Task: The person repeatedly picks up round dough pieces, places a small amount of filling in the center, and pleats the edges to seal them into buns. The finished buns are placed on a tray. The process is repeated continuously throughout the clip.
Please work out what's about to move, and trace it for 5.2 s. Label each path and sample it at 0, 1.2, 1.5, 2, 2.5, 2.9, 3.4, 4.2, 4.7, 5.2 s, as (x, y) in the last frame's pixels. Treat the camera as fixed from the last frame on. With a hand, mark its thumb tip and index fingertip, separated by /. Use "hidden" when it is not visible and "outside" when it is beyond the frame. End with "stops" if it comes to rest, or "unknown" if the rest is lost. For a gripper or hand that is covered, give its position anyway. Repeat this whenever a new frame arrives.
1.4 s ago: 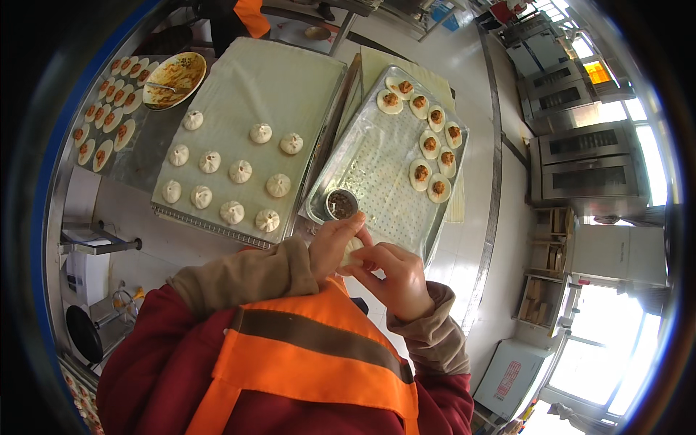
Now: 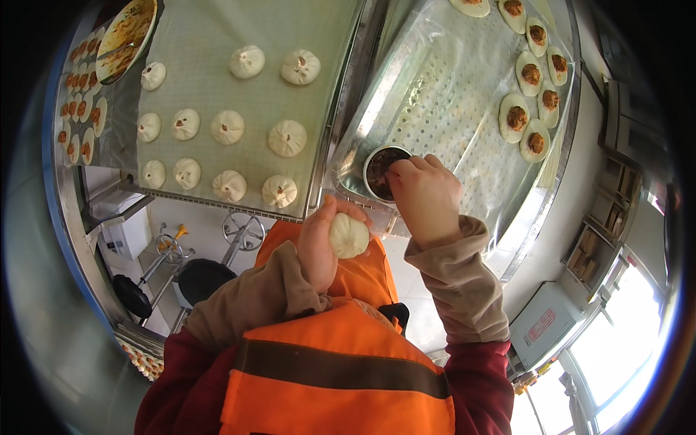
pleated white bun: (348, 235) (302, 169) (318, 16) stops
round dough wrapper with filling: (471, 4) (471, 4) (471, 4) (471, 4) (471, 4) outside (501, 103) (381, 202) (354, 209) (362, 214)
left hand: (321, 196)/(358, 217) (262, 111)/(318, 96) (210, 125)/(253, 110) (202, 142)/(235, 127) outside outside (509, 92)/(503, 82) (392, 192)/(395, 172) (362, 198)/(368, 175) (370, 216)/(383, 197)
right hand: (392, 177)/(397, 175) (311, 195)/(288, 142) (309, 34)/(328, 3) (318, 18)/(328, 12) (490, 156)/(494, 144) (491, 218)/(491, 211) (509, 172)/(504, 160) (407, 216)/(419, 192) (380, 228)/(390, 217) (386, 216)/(390, 193)

